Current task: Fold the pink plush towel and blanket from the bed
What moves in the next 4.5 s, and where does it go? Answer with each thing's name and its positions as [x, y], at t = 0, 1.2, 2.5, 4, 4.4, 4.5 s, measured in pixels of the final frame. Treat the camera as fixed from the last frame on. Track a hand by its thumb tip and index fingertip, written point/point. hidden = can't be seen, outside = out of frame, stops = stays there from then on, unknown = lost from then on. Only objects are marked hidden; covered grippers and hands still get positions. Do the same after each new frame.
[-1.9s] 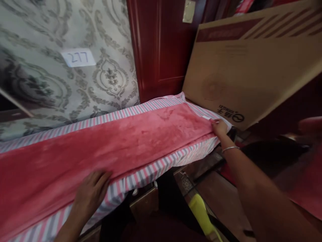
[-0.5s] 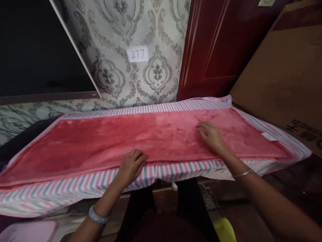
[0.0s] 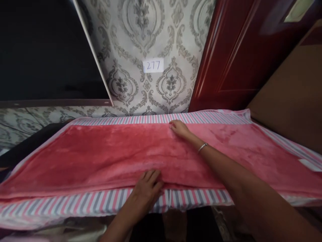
pink plush towel: [153, 153] [158, 155] [173, 154] [160, 150] stops
left hand: [161, 186]/[162, 183] [163, 190]/[168, 186] [116, 187]/[118, 186] [106, 198]/[112, 194] [107, 199]/[113, 190] [108, 199]/[114, 191]
right hand: [171, 126]/[168, 123] [178, 121]/[177, 122] [165, 189]/[157, 180] [130, 127]/[131, 126] [120, 151]/[118, 143] [120, 151]/[119, 143]

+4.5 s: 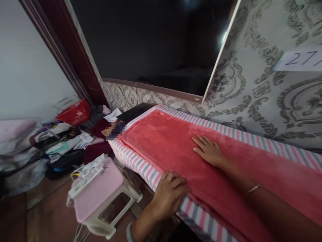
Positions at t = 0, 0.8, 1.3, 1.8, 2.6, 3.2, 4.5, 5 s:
left hand: [186, 192]/[192, 190] [144, 145]/[137, 136] [142, 144]/[135, 136] [195, 157]/[195, 146] [278, 241]/[283, 240] outside/[304, 233] [281, 209]/[287, 196] [268, 151]/[255, 139]
right hand: [193, 148]/[191, 139] [192, 173]/[189, 160] [193, 182]/[190, 165] [254, 233]/[249, 206] outside outside unknown

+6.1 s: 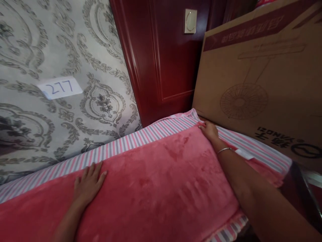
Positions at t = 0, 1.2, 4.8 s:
pink plush towel: [106, 200] [101, 207] [134, 179]

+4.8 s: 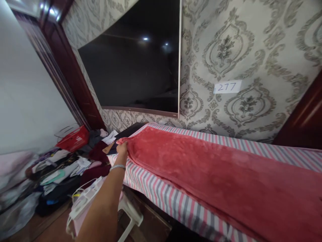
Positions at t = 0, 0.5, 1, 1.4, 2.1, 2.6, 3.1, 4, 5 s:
pink plush towel: [216, 171] [234, 176] [256, 187] [254, 188] [253, 187] [256, 186] [254, 184] [260, 191] [268, 191]
left hand: [128, 139]/[126, 141] [184, 164]/[188, 162] [185, 181]/[195, 177] [184, 183]/[195, 178] [191, 187]/[200, 181] [198, 184]/[204, 178] [161, 169]/[159, 154] [150, 164]/[152, 158] [175, 134]/[174, 129]

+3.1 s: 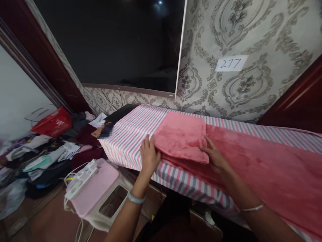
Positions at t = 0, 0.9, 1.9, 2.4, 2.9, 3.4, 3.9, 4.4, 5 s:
pink plush towel: [241, 158] [245, 163] [250, 162] [234, 161] stops
left hand: [157, 151]/[154, 136] [145, 146]/[147, 140] [171, 116]/[168, 111] [177, 117]/[175, 113] [178, 118]/[176, 114] [176, 117]/[173, 114] [173, 115]/[171, 113] [192, 124]/[192, 119] [172, 121]/[169, 116]
right hand: [198, 146]/[203, 135] [196, 152]/[196, 139] [208, 126]/[208, 122] [200, 117]/[200, 115] [201, 119]/[201, 115] [189, 124]/[194, 120] [194, 122]/[195, 118] stops

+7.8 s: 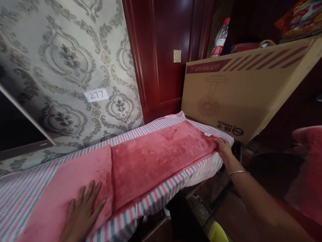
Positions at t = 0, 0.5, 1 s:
pink plush towel: [134, 164] [133, 168] [123, 174]
left hand: [98, 200]/[98, 186] [99, 201]/[98, 186] [106, 185]/[106, 176]

